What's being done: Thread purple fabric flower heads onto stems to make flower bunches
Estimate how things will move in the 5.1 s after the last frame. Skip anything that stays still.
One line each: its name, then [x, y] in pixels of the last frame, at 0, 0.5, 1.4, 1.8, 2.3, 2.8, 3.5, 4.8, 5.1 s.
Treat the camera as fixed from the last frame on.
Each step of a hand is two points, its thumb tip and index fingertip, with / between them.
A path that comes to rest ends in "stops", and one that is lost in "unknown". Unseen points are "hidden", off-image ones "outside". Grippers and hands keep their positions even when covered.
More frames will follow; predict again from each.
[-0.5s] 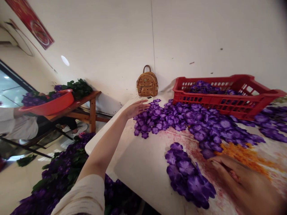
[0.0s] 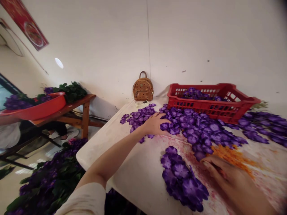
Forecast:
large pile of purple fabric petals: [179, 122] [176, 124] [175, 123] [174, 123] [167, 123] [168, 122] [171, 123] [174, 124] [174, 122]
left hand: [164, 130]/[167, 122] [182, 131]/[186, 116] [157, 110]/[155, 108] [154, 110]/[152, 109] [153, 111]/[152, 109] [152, 110]/[150, 110] [148, 109]/[149, 109] [174, 120]/[173, 117] [174, 117]/[174, 117]
right hand: [204, 162]/[201, 165] [228, 153]/[224, 146] [224, 156]/[219, 149] [218, 155]/[212, 149] [187, 130]/[182, 130] [183, 128]/[182, 129] [194, 122]/[194, 126] [243, 157]/[241, 163] [248, 158]/[243, 164]

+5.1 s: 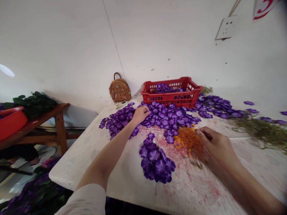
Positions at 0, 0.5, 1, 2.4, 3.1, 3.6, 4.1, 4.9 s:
large pile of purple fabric petals: [150, 117] [152, 119] [146, 119] [140, 119] [148, 118] stops
left hand: [150, 113]/[149, 112] [143, 116]/[143, 117] [143, 125]/[143, 125] [149, 136]/[151, 137] [139, 115]/[141, 111] [138, 114]/[140, 114] [137, 113]/[138, 114] [136, 113]/[138, 112]
right hand: [197, 132]/[197, 138] [198, 133]/[199, 138] [168, 135]/[164, 134] [173, 125]/[171, 124] [182, 129]/[178, 131] [190, 129]/[185, 131] [188, 138]/[186, 141] [183, 130]/[182, 133]

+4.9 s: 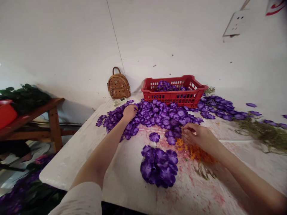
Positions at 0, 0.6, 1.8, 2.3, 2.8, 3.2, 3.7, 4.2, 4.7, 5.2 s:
large pile of purple fabric petals: [148, 116] [148, 116] [141, 117] stops
left hand: [135, 111]/[138, 109] [137, 105]/[138, 106] [200, 138]/[200, 144] [182, 126]/[187, 126] [185, 129]/[192, 130] [187, 131]/[192, 129] [181, 120]/[183, 122] [172, 117]/[173, 118] [168, 129]/[169, 129] [169, 137]/[172, 135]
right hand: [186, 130]/[184, 133] [192, 127]/[189, 129] [202, 144]/[202, 151] [202, 127]/[192, 122] [210, 133]/[200, 130] [210, 135]/[202, 135] [188, 127]/[186, 127] [195, 124]/[188, 121] [186, 119]/[183, 119] [180, 131]/[174, 131]

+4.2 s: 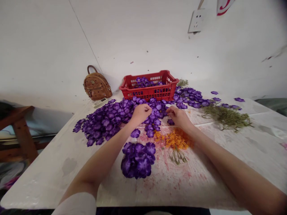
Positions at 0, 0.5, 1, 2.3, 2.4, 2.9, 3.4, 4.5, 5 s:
left hand: [150, 111]/[151, 112] [147, 124]/[148, 124] [149, 131]/[151, 129] [147, 119]/[145, 119] [146, 118]/[145, 119] [144, 118]/[142, 119] [146, 122]/[151, 124] [135, 116]/[135, 116] [128, 120]/[130, 120]
right hand: [171, 115]/[166, 113] [164, 112]/[162, 112] [158, 123]/[153, 125] [161, 126]/[157, 128] [162, 123]/[160, 126] [164, 121]/[162, 122] [166, 123]/[166, 124] [161, 123]/[156, 124] [158, 134]/[157, 136]

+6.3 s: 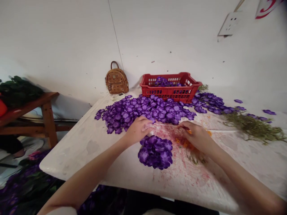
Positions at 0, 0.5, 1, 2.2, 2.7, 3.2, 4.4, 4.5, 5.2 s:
large pile of purple fabric petals: [141, 112] [142, 111] [136, 110] [134, 111] [134, 111] stops
purple fabric flower head: hidden hidden hidden hidden hidden hidden [154, 114] [156, 134] [164, 137]
left hand: [153, 130]/[154, 125] [141, 112]/[142, 110] [160, 113]/[163, 112] [146, 108]/[148, 107] [152, 112]/[153, 113] [158, 110]/[157, 111] [154, 113]/[151, 117] [156, 128]/[153, 132] [146, 115]/[146, 110]
right hand: [182, 130]/[177, 130] [198, 119]/[196, 116] [173, 106]/[173, 105] [181, 112]/[180, 113] [183, 118]/[182, 120] [169, 114]/[167, 113] [194, 122]/[191, 126] [196, 122]/[193, 125] [197, 124]/[194, 127]

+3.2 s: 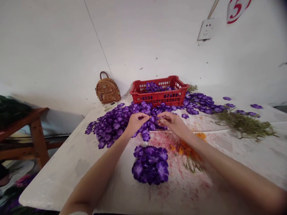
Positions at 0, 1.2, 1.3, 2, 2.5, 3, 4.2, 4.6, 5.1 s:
purple fabric flower head: hidden [147, 122] [150, 144] [159, 145] stops
left hand: [150, 117]/[150, 119] [145, 122]/[143, 126] [148, 138]/[146, 142] [139, 123]/[138, 118] [144, 124]/[146, 124] [147, 127]/[146, 129] [153, 113]/[152, 115] [160, 129]/[163, 127] [139, 117]/[141, 114]
right hand: [160, 121]/[158, 119] [186, 126]/[184, 130] [188, 126]/[187, 129] [190, 128]/[188, 131] [192, 128]/[190, 130] [183, 128]/[183, 129] [194, 131]/[195, 133] [172, 111]/[172, 111] [152, 106]/[150, 107]

